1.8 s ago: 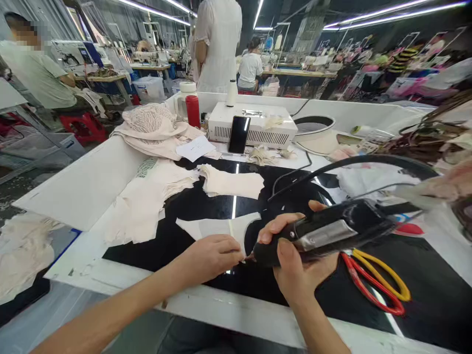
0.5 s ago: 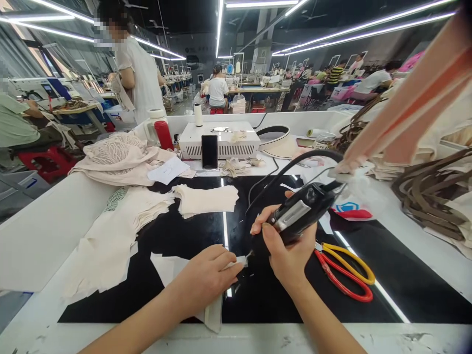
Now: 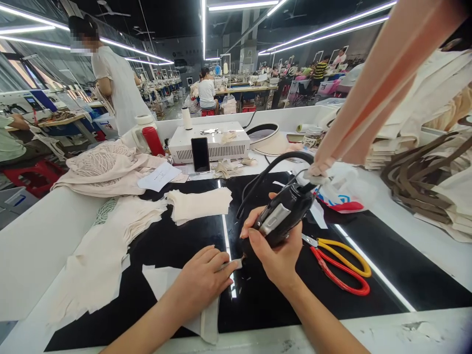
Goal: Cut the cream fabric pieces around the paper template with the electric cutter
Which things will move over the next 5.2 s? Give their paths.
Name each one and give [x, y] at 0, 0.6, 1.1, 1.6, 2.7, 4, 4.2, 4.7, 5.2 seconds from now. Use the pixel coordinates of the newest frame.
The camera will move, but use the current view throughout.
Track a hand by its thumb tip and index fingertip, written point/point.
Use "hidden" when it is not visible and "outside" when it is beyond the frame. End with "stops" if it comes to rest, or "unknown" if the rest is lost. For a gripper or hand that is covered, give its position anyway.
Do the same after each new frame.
black electric cutter: [282, 213] [284, 213] [278, 212] [285, 220] [278, 218] [277, 229] [275, 229] [287, 229] [286, 236]
left hand: [231, 275]/[238, 264] [228, 277]/[237, 264] [229, 278]/[238, 263] [228, 272]/[237, 262] [222, 275]/[231, 275] [222, 276]/[231, 276] [222, 276]/[230, 276] [220, 275]/[229, 274] [206, 287]/[222, 277]
right hand: [245, 227]/[270, 213] [247, 224]/[272, 209] [245, 223]/[265, 213] [248, 228]/[271, 221] [246, 225]/[268, 199] [244, 237]/[265, 207] [245, 237]/[267, 207] [252, 234]/[275, 207] [250, 237]/[273, 210]

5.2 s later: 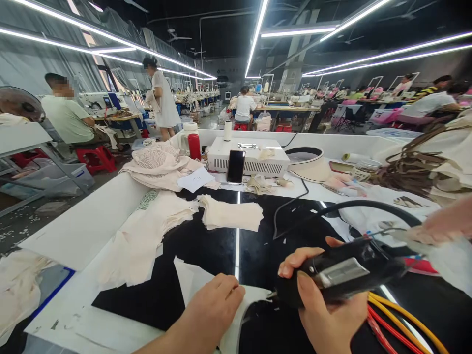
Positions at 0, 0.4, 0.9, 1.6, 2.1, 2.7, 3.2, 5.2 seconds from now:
black electric cutter: [341, 273] [350, 288] [358, 301] [358, 308] [333, 273] [314, 256] [307, 252] hidden
cream fabric piece: [220, 300] [222, 282] [220, 281] [220, 284] [221, 284] [223, 285] [223, 285] [210, 270]
left hand: [225, 298]/[243, 294] [221, 291]/[244, 284] [223, 292]/[239, 296] outside/[256, 306] outside/[256, 306] outside/[258, 308] outside/[257, 310] [226, 302]/[231, 294]
right hand: [293, 262]/[326, 241] [295, 274]/[334, 254] [295, 286]/[337, 263] [291, 293]/[333, 268] [284, 266]/[316, 243] [272, 250]/[300, 231] [268, 249]/[294, 229] unknown

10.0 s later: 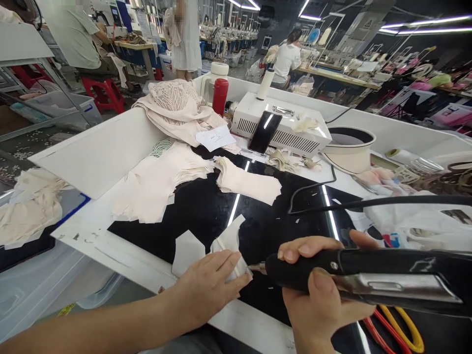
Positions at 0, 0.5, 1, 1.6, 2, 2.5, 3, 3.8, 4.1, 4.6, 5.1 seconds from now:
black electric cutter: [372, 276] [368, 268] [363, 270] [362, 267] [360, 268] [362, 257] [337, 243] [341, 247] [341, 249] [328, 235] [321, 225]
cream fabric piece: [215, 254] [216, 254] [216, 254] [217, 254] [215, 252] [215, 254] [216, 259] [219, 266] stops
left hand: [241, 283]/[250, 274] [242, 283]/[250, 273] [238, 285]/[244, 266] [226, 274]/[235, 258] [219, 270]/[233, 257] [220, 272]/[236, 261] [229, 277]/[238, 262] [227, 270]/[227, 258] [222, 264]/[228, 255] [226, 265]/[231, 256] [227, 266]/[232, 256]
right hand: [308, 255]/[356, 233] [307, 247]/[354, 227] [299, 249]/[341, 230] [286, 248]/[330, 229] [281, 246]/[329, 231] [290, 241]/[331, 222] [281, 227]/[317, 212] [280, 234]/[315, 216] [279, 235]/[316, 217] [277, 222]/[313, 208] [273, 213]/[306, 199]

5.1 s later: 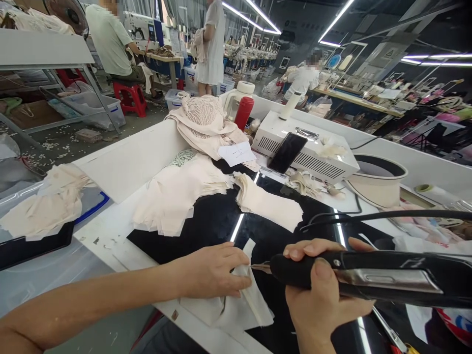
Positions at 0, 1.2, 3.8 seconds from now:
black electric cutter: [375, 276] outside outside
cream fabric piece: [234, 293] [224, 289] [227, 328]
left hand: [241, 294]/[248, 283] [235, 256]/[233, 267] outside
right hand: [311, 250]/[351, 241] [432, 339]/outside unknown

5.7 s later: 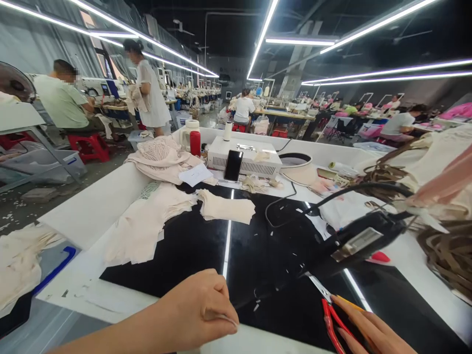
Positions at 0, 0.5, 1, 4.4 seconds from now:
cream fabric piece: [218, 320] [222, 295] [210, 245] [214, 282]
left hand: [236, 332]/[240, 338] [232, 292]/[238, 293] [200, 214]/[198, 220] [228, 260]/[227, 258]

